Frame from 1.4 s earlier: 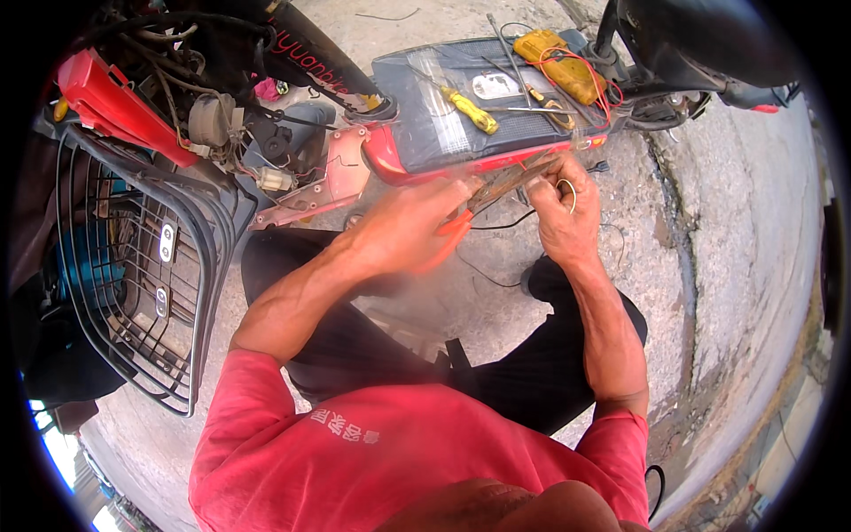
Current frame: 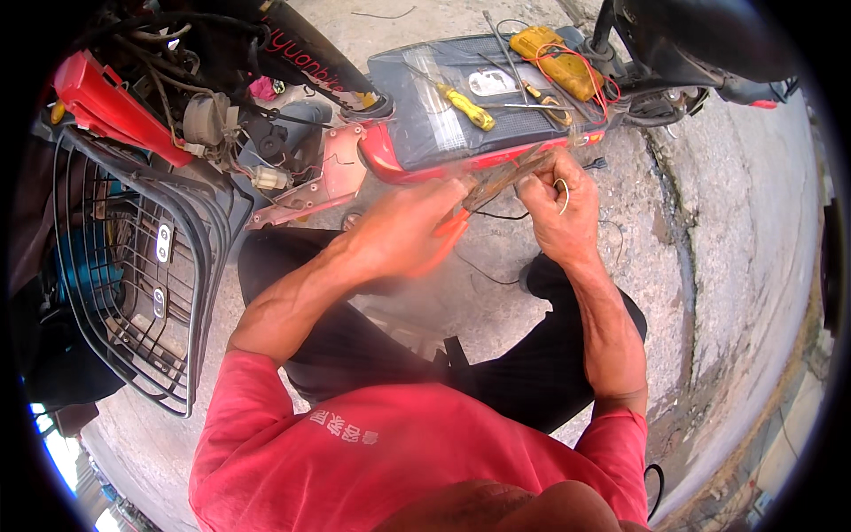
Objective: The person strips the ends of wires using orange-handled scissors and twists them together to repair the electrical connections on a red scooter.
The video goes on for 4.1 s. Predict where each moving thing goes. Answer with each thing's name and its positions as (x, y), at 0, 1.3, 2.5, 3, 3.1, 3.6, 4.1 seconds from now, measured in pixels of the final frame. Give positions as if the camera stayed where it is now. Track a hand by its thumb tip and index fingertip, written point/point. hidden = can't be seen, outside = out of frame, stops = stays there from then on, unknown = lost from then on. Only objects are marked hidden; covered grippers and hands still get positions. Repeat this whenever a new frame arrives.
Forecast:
orange-handled scissors: (476, 198) (435, 147) (421, 106) (412, 111) (402, 116) stops
bundle of thin colored wires: (524, 206) (524, 205) (520, 207) (512, 205) (512, 205) (499, 210) (497, 210)
left hand: (452, 225)/(470, 188) (440, 178)/(426, 140) (424, 134)/(417, 95) (416, 121)/(404, 100) (418, 115)/(405, 95) (480, 176)/(484, 170) (476, 163)/(485, 165)
right hand: (526, 181)/(533, 181) (525, 173)/(519, 173) (515, 181)/(512, 183) (510, 177)/(506, 181) (510, 177)/(508, 179) (493, 189)/(492, 190) (498, 188)/(495, 189)

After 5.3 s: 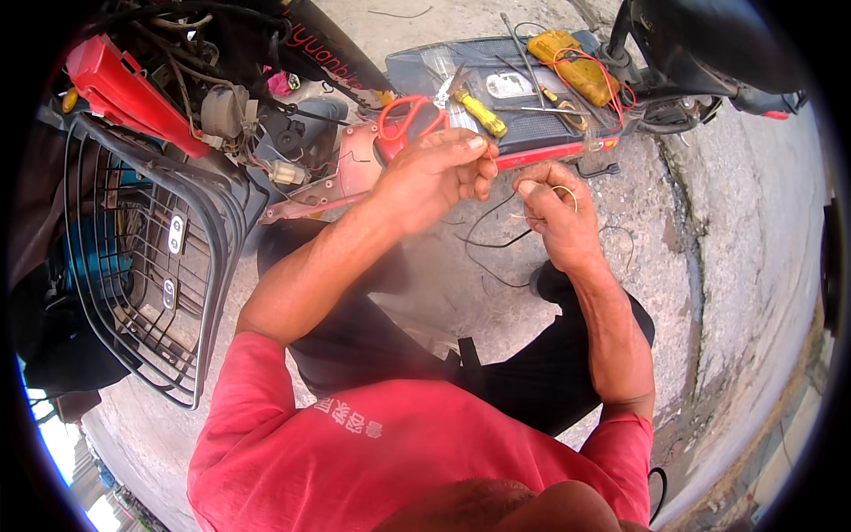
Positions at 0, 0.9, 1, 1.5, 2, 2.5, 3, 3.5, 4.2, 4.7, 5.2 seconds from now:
orange-handled scissors: (423, 114) (423, 114) (423, 114) (423, 114) (423, 114) (423, 114) (436, 113) (440, 104) (494, 182) (494, 189) (496, 193)
bundle of thin colored wires: (517, 211) (513, 215) (513, 212) (514, 210) (501, 219) (507, 213) (524, 202) (532, 208) (536, 198) (532, 203) (532, 206)
left hand: (476, 138)/(491, 154) (499, 183)/(504, 176) (491, 168)/(495, 166) (484, 207)/(484, 199) (489, 203)/(494, 191) (474, 153)/(475, 149) (427, 133)/(426, 96) (430, 114)/(417, 80) (471, 215)/(494, 176) (476, 212)/(493, 185) (476, 212)/(491, 189)
right hand: (522, 186)/(521, 191) (517, 195)/(511, 192) (523, 189)/(514, 179) (528, 179)/(512, 177) (496, 205)/(494, 204) (509, 189)/(508, 185) (530, 176)/(527, 177) (534, 176)/(531, 172) (546, 168)/(541, 162) (541, 181)/(534, 172) (539, 183)/(534, 176)

